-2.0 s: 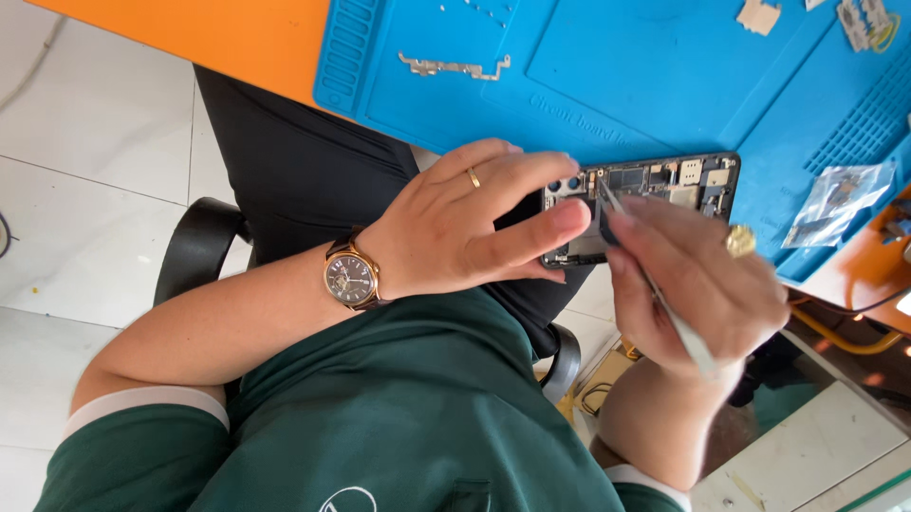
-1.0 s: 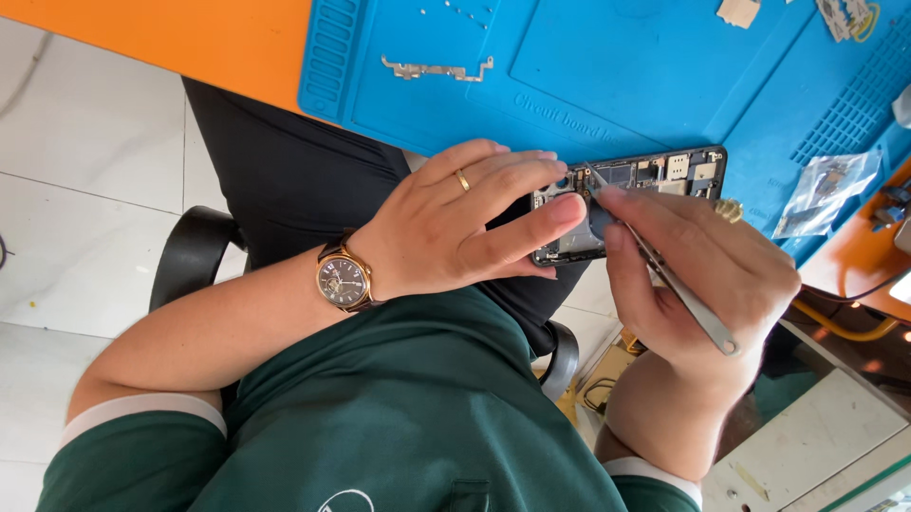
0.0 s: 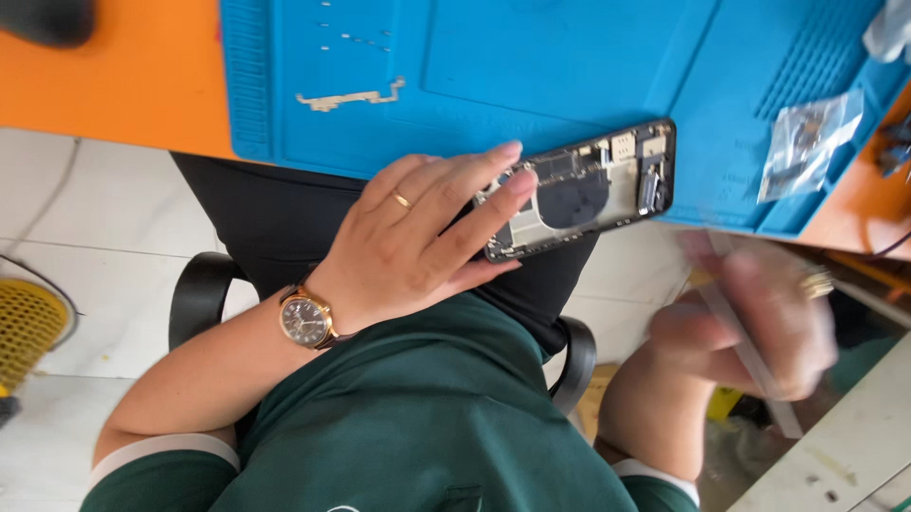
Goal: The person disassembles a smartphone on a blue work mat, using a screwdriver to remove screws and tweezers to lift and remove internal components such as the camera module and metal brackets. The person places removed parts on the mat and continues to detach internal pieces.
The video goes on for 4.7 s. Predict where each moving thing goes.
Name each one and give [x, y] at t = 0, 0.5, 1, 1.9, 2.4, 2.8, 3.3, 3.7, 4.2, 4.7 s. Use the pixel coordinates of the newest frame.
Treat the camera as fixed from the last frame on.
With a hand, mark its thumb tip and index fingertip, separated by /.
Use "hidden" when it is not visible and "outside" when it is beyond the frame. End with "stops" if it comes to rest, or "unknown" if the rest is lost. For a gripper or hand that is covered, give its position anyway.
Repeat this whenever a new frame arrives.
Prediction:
metal tweezers: [743, 338] hidden hidden [672, 272] [653, 269] [649, 267] [652, 282] [663, 316] [653, 273] [648, 219]
short metal bracket: [604, 156] [604, 156] hidden hidden hidden hidden hidden hidden [532, 51] [537, 66]
left hand: [528, 247]/[525, 186] [496, 221]/[556, 169] [549, 198]/[590, 174] [621, 290]/[646, 150] [603, 293]/[653, 145] [628, 295]/[649, 146] [591, 240]/[594, 158] [564, 160]/[560, 165] [551, 152]/[578, 100] [585, 251]/[564, 129]

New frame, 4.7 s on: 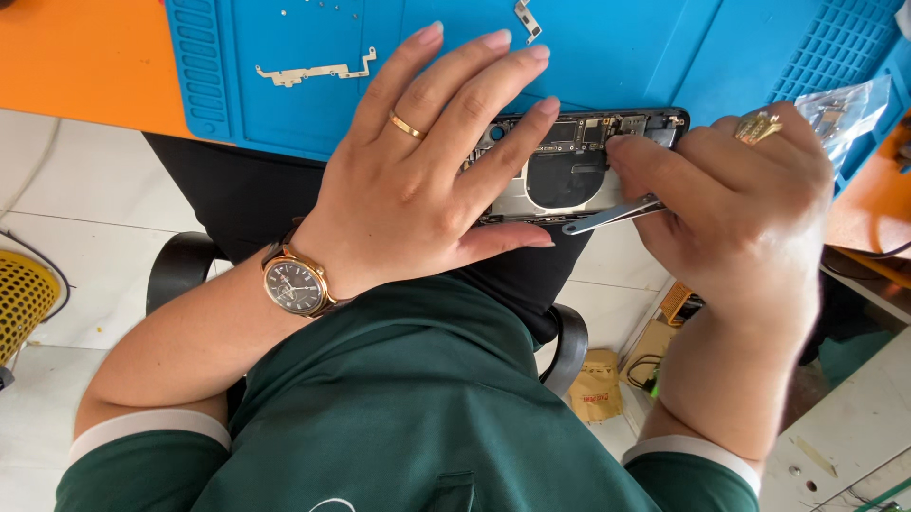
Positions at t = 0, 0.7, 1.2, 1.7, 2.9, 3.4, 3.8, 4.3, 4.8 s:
metal tweezers: [648, 208] [640, 160] [798, 118] [758, 98] [642, 62] [640, 53] [646, 48] [662, 46] [684, 44]
left hand: [576, 243]/[556, 103] [568, 259]/[583, 133] [571, 246]/[582, 144] [564, 243]/[573, 148] [561, 225]/[569, 149] [558, 216]/[564, 152] stops
right hand: [658, 138]/[622, 158] [655, 143]/[630, 147] [733, 90]/[702, 126] [642, 99]/[665, 116] [604, 43]/[640, 112] [609, 33]/[637, 97] [612, 35]/[642, 99] [619, 39]/[635, 72] [628, 27]/[641, 100]

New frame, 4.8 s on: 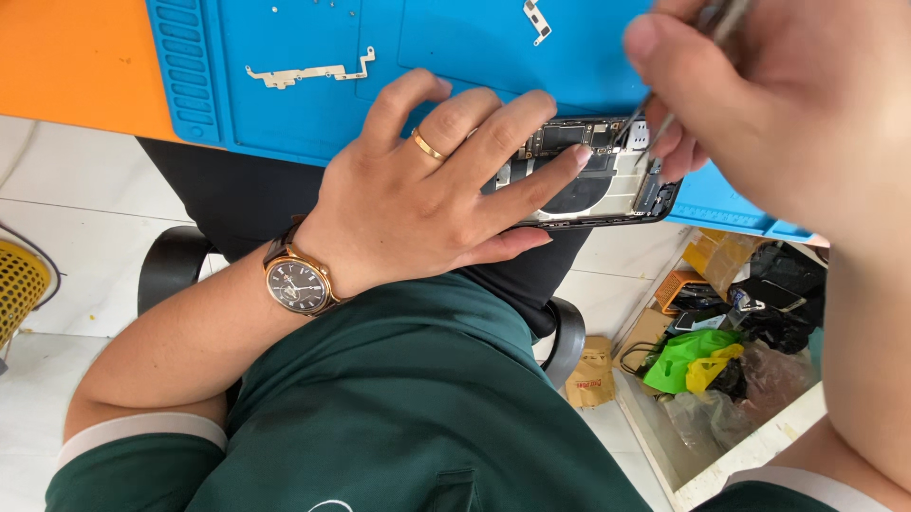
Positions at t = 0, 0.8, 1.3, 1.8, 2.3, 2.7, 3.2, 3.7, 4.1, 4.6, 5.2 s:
metal tweezers: [706, 40] [780, 217] [698, 238] [636, 253] [637, 253] [661, 246] [616, 243] [612, 243] [636, 258] [738, 266] [667, 260]
left hand: [558, 218]/[573, 154] [569, 223]/[581, 149] [569, 222]/[581, 149] [565, 220]/[577, 148] [560, 218]/[578, 150] [563, 221]/[578, 150] [563, 217]/[577, 147] [564, 217]/[601, 126] [563, 217]/[598, 129] [568, 229]/[614, 132] [570, 231]/[610, 134]
right hand: [647, 19]/[657, 98] [701, 178]/[717, 155] [648, 179]/[677, 181] [604, 198]/[638, 199] [608, 204]/[637, 209] [618, 183]/[649, 191] [590, 194]/[618, 197] [583, 196]/[611, 198] [603, 211]/[635, 217] [672, 225]/[717, 209] [620, 209]/[659, 212]

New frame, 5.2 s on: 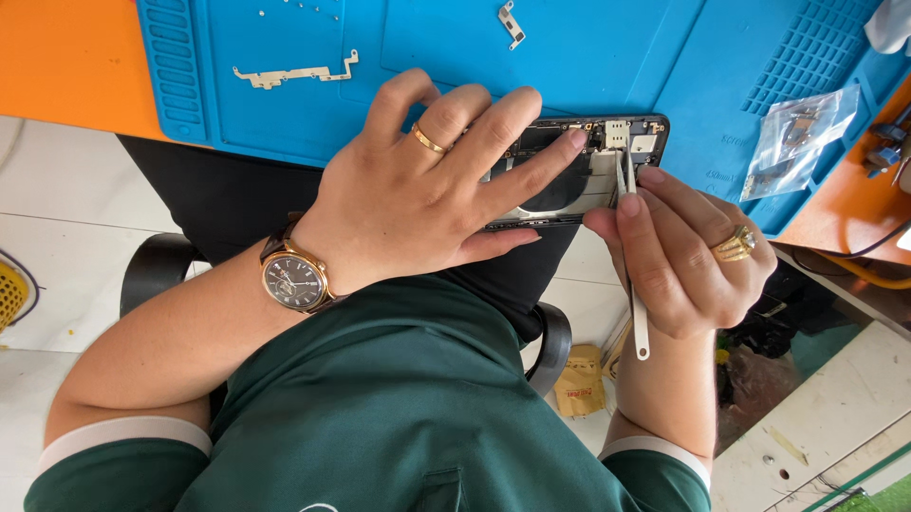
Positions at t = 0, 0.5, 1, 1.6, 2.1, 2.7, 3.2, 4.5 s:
opened black smartphone: [559, 172] [556, 172] [553, 172] [550, 170] [549, 177] [551, 174] [549, 176] [541, 178]
metal tweezers: [632, 253] [634, 256] [715, 115] [835, 291] [630, 230] [714, 276] [617, 231] [705, 213]
square silver SIM card reader: [616, 134] [621, 137] outside hidden hidden hidden hidden hidden
left hand: [543, 230]/[574, 135] [546, 228]/[570, 134] [540, 232]/[575, 137] [551, 228]/[572, 124] [551, 238]/[562, 110] [552, 236]/[555, 108] [549, 247]/[558, 104] [538, 233]/[552, 96]
right hand: [588, 207]/[622, 208] [594, 221]/[625, 214] [663, 49]/[702, 26] [780, 241]/[734, 214] [654, 188]/[603, 150] [681, 233]/[651, 203] [596, 168]/[584, 160] [657, 154]/[642, 136]

